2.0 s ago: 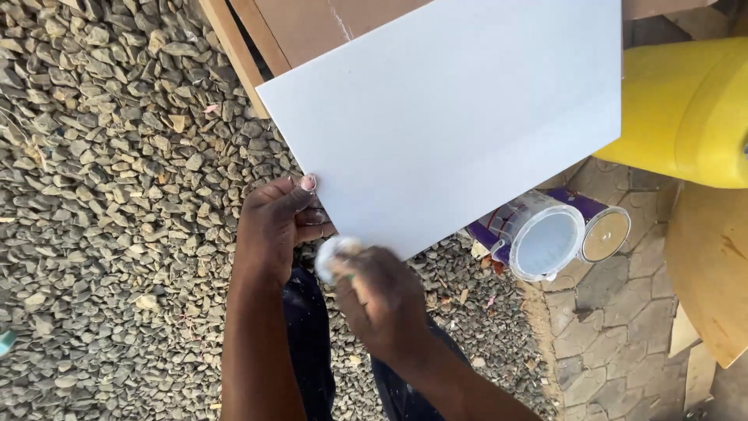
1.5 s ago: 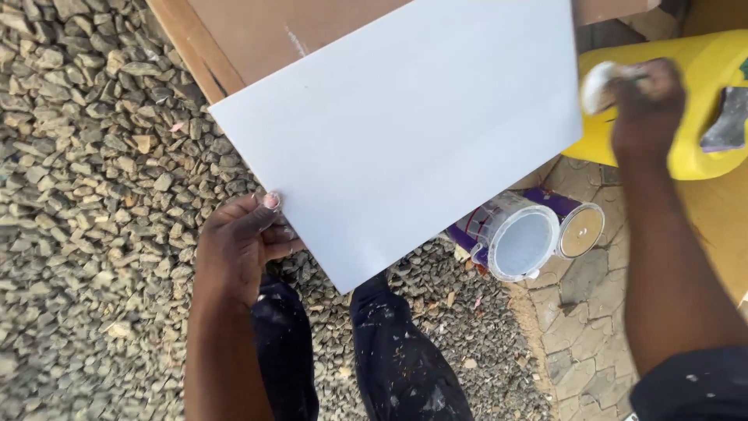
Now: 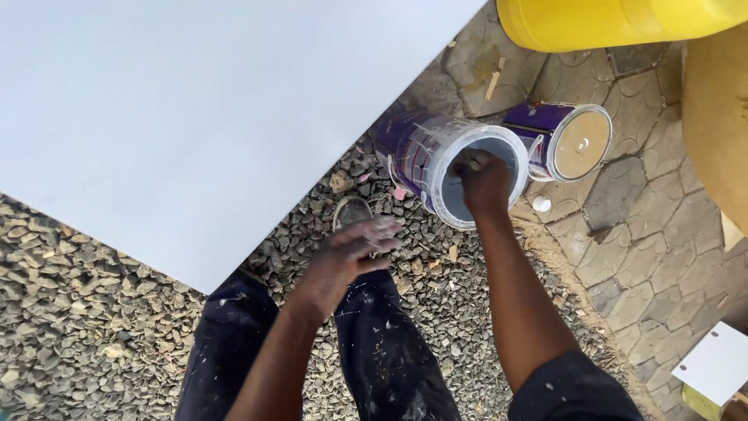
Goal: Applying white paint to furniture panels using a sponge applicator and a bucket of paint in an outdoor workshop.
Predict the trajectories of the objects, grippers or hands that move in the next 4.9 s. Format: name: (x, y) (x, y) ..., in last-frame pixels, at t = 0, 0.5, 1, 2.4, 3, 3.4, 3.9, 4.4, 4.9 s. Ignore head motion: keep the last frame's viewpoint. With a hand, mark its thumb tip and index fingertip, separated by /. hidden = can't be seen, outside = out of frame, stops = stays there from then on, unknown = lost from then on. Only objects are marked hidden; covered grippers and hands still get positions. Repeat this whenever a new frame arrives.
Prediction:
white sponge applicator: (471, 164) (470, 159) (457, 191) (453, 154) (266, 76) (192, 185) outside (282, 81) (180, 191)
white rectangular furniture panel: (205, 99) (205, 99) (205, 99) (205, 99) (208, 52) (201, 52) (203, 53) (215, 51) (218, 46)
left hand: (374, 232)/(391, 218) (428, 251)/(426, 231) (433, 229)/(426, 203) (276, 244)/(311, 258) outside/(21, 167) outside/(5, 170) outside/(12, 179) outside/(9, 168) outside/(0, 167)
right hand: (456, 161)/(461, 151) (460, 161)/(455, 157) (467, 184)/(459, 179) (473, 149)/(460, 125) (258, 66)/(271, 54) (190, 195)/(190, 183) outside (287, 86)/(296, 84) (177, 206)/(179, 204)

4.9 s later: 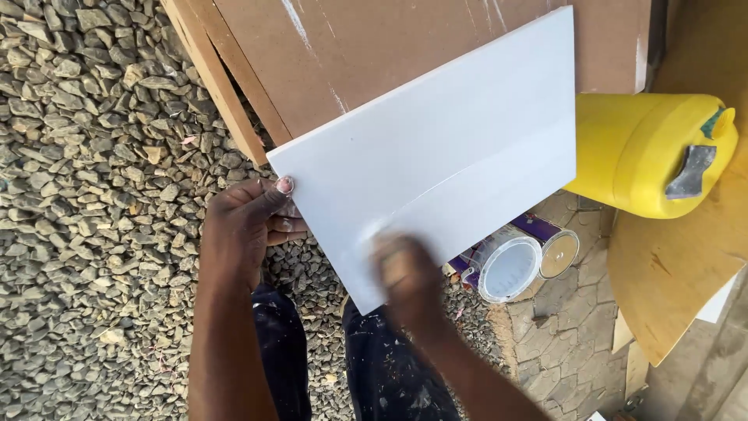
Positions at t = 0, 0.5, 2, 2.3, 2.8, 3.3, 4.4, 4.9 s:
white sponge applicator: (381, 242) (603, 120) (551, 128) (520, 143) (419, 183) (480, 144) (488, 261) (503, 281)
white rectangular furniture panel: (432, 159) (426, 159) (429, 159) (432, 166) (436, 165) (436, 161) (375, 177) (375, 177)
left hand: (289, 178)/(290, 199) (287, 182)/(293, 199) (289, 187)/(290, 204) (269, 181)/(292, 205) (281, 169)/(294, 198) (227, 161)/(285, 192) (497, 379)/(469, 397) (478, 309)/(465, 288)
right hand: (374, 251)/(377, 251) (607, 109)/(618, 118) (559, 122)/(555, 121) (528, 133)/(534, 137) (426, 190)/(426, 184) (492, 141)/(496, 140) (507, 270)/(499, 251) (501, 279)/(504, 272)

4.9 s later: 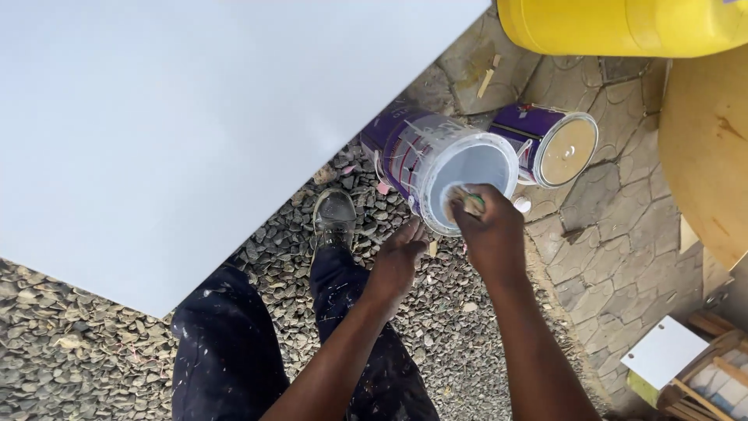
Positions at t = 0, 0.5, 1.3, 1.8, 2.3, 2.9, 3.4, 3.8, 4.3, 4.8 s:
white sponge applicator: (459, 203) (444, 225) (466, 209) (464, 174) (456, 164) (452, 189) (453, 195) (456, 210) (465, 212) (100, 2)
left hand: (425, 249)/(417, 222) (417, 237)/(423, 223) (410, 232)/(411, 214) (416, 231)/(406, 212) (405, 220)/(399, 209) (422, 220)/(415, 207) (419, 224)/(414, 203) (418, 227)/(417, 201) (401, 273)/(413, 248) outside
right hand: (454, 201)/(461, 189) (441, 233)/(443, 216) (479, 218)/(465, 206) (452, 174)/(464, 159) (448, 164)/(439, 164) (466, 187)/(457, 179) (467, 197)/(456, 187) (455, 191)/(444, 195) (482, 200)/(455, 189) outside

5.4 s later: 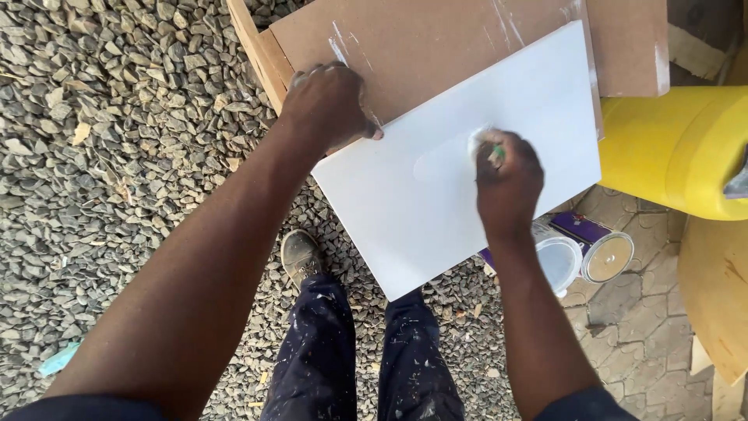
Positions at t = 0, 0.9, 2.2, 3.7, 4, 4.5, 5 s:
white sponge applicator: (484, 145) (361, 218) (468, 136) (470, 98) (595, 24) (386, 125) (402, 245)
left hand: (380, 137)/(360, 105) (373, 123)/(365, 92) (381, 134)/(359, 99) (376, 113)/(360, 111) (374, 103)/(361, 110) (369, 66)/(345, 115) (365, 78)/(350, 119)
right hand: (490, 146)/(486, 137) (352, 240)/(351, 215) (473, 131)/(470, 137) (472, 106)/(478, 90) (601, 20)/(610, 9) (381, 132)/(391, 123) (405, 255)/(404, 235)

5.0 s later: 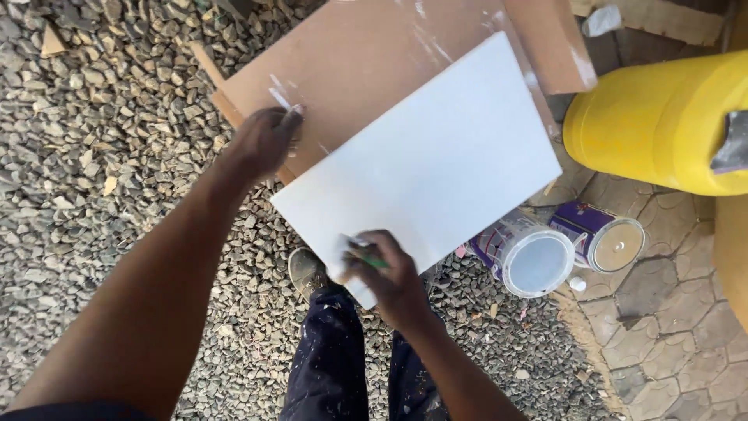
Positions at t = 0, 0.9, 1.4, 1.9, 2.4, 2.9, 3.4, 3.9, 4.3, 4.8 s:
white sponge applicator: (348, 254) (579, 250) (595, 209) (545, 196) (567, 263) (545, 140) (572, 269) (525, 247) (520, 242) (525, 257)
white rectangular furniture panel: (421, 170) (421, 172) (395, 192) (396, 216) (375, 181) (402, 191) (389, 177) (395, 190) stops
left hand: (302, 113)/(300, 148) (495, 247)/(496, 246) (476, 276)/(471, 253) (469, 301)/(461, 268) (463, 263)/(452, 228) (478, 265)/(472, 265) (477, 250)/(470, 211) (499, 299)/(495, 280) (498, 312)/(493, 294) (509, 296)/(497, 276)
right hand: (348, 262)/(353, 244) (594, 253)/(595, 248) (613, 202)/(602, 199) (554, 187)/(545, 183) (580, 266)/(573, 257) (552, 139)/(550, 125) (584, 270)/(579, 265) (519, 244)/(520, 235) (517, 241)/(514, 238) (537, 256)/(534, 255)

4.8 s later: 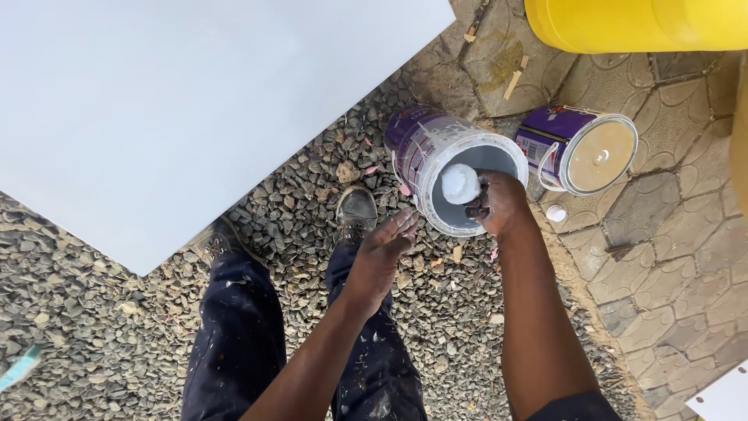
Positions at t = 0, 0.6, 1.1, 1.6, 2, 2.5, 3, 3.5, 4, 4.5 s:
white sponge applicator: (462, 185) (450, 203) (332, 178) (269, 154) outside (98, 309) outside (45, 300) outside (16, 323)
white rectangular furniture panel: (181, 88) (181, 88) (181, 88) (194, 64) (166, 79) (190, 47) (193, 58) (205, 36) (184, 65) (221, 35)
left hand: (415, 242)/(409, 215) (419, 238)/(415, 208) (277, 239)/(268, 208) (285, 232)/(269, 204) (271, 233)/(253, 236) (279, 242)/(254, 231) (277, 239)/(258, 224) (276, 230)/(252, 220) (253, 242)/(233, 246) (280, 244)/(259, 239)
right hand: (478, 181)/(474, 180) (458, 188)/(451, 186) (341, 179)/(340, 153) (273, 159)/(279, 142) outside (107, 325)/(93, 301) outside (54, 319)/(27, 294) outside (21, 333)/(24, 305)

